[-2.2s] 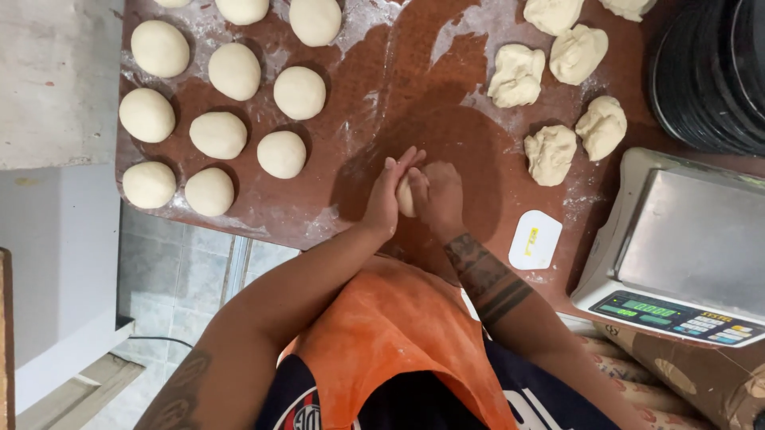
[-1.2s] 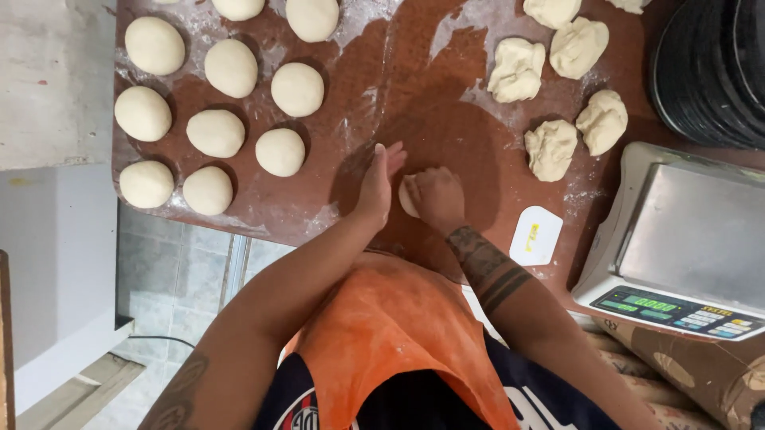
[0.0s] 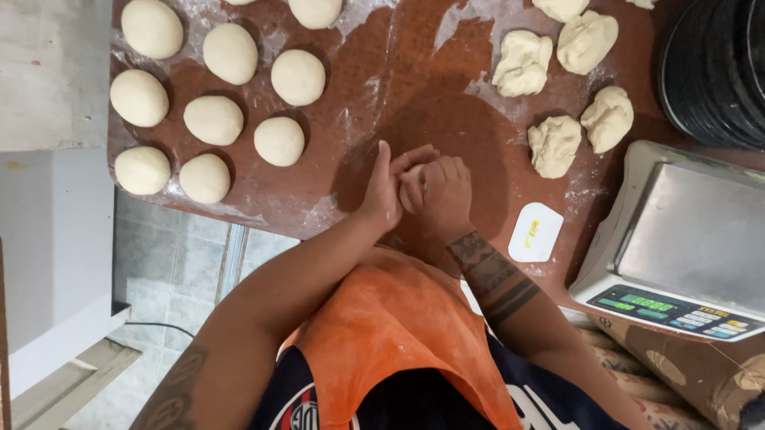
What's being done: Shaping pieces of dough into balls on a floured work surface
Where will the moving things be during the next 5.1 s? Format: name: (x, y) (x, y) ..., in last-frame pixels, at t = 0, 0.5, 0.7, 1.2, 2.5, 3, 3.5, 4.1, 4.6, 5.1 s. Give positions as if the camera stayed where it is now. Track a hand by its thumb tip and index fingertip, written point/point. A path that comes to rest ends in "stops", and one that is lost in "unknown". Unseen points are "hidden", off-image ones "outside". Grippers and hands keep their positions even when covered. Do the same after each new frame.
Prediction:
smooth dough ball: (412, 188) (415, 194) (403, 197) hidden (271, 197) stops
lumpy dough piece: (522, 63) (522, 63) (522, 63) (522, 63) (522, 63) (522, 63) (521, 63) (438, 190) (457, 175) (455, 183)
left hand: (379, 145)/(427, 148) (397, 150)/(428, 156) (389, 157)/(404, 155) (419, 154)/(401, 124) (259, 197)/(241, 178) (222, 190)/(220, 172) (267, 238)/(264, 232) (444, 177)/(424, 160) (467, 167)/(445, 146) (450, 160)/(433, 159)
right hand: (402, 180)/(425, 183) (419, 174)/(433, 185) (414, 170)/(416, 175) (455, 210)/(448, 210) (411, 257)/(420, 254) (434, 226)/(444, 221) (508, 99)/(523, 58) (457, 192)/(451, 171) (488, 162)/(468, 159) (463, 182)/(468, 169)

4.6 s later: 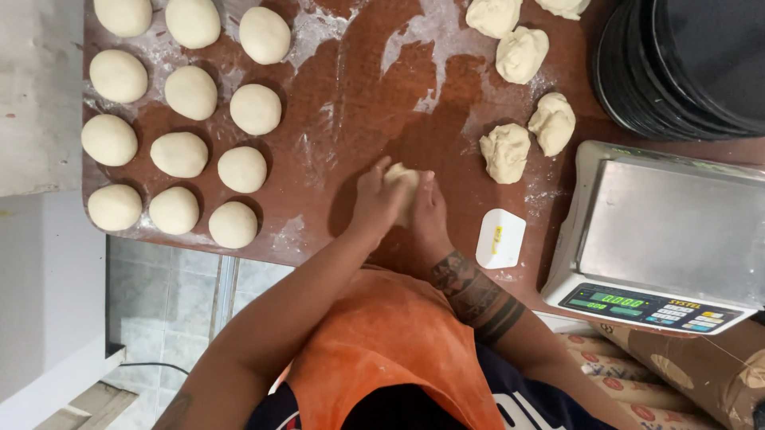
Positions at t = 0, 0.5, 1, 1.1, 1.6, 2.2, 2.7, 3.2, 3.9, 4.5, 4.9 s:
lumpy dough piece: (403, 189) (403, 197) (389, 198) (399, 193) (385, 187) (393, 196) (397, 220) (392, 214) (396, 215) (390, 215) (394, 208)
left hand: (401, 180)/(384, 162) (387, 175)/(376, 175) (378, 174)/(385, 186) (383, 177)/(392, 191) (373, 172)/(381, 186) (374, 168)/(389, 183) (398, 181)/(395, 182) (382, 180)/(388, 186) (386, 181)/(393, 180) (384, 179)/(387, 198) (389, 176)/(386, 197)
right hand: (425, 174)/(410, 173) (404, 194)/(409, 182) (395, 190)/(395, 165) (389, 193)/(391, 177) (435, 176)/(419, 164) (431, 182)/(420, 163) (409, 184)/(402, 182) (385, 208)/(397, 204) (393, 192)/(394, 191) (391, 194)/(392, 190) (386, 208)/(394, 194)

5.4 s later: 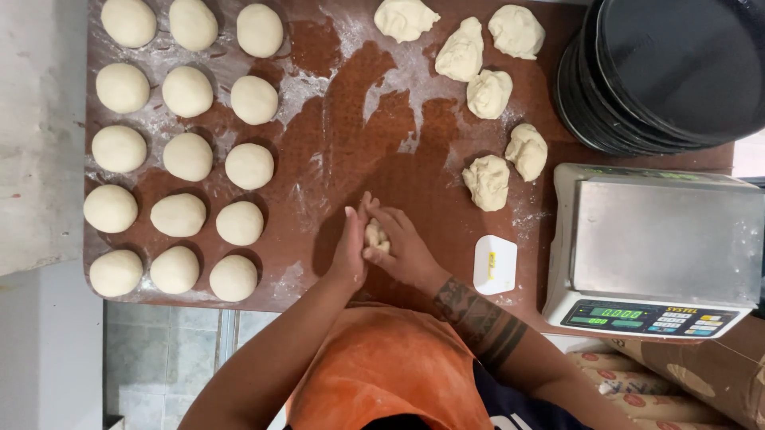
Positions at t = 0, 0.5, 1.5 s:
left hand: (346, 208)/(367, 194) (348, 212)/(380, 211) (344, 218)/(366, 211)
right hand: (360, 254)/(373, 207) (365, 244)/(378, 229) (377, 239)/(384, 243)

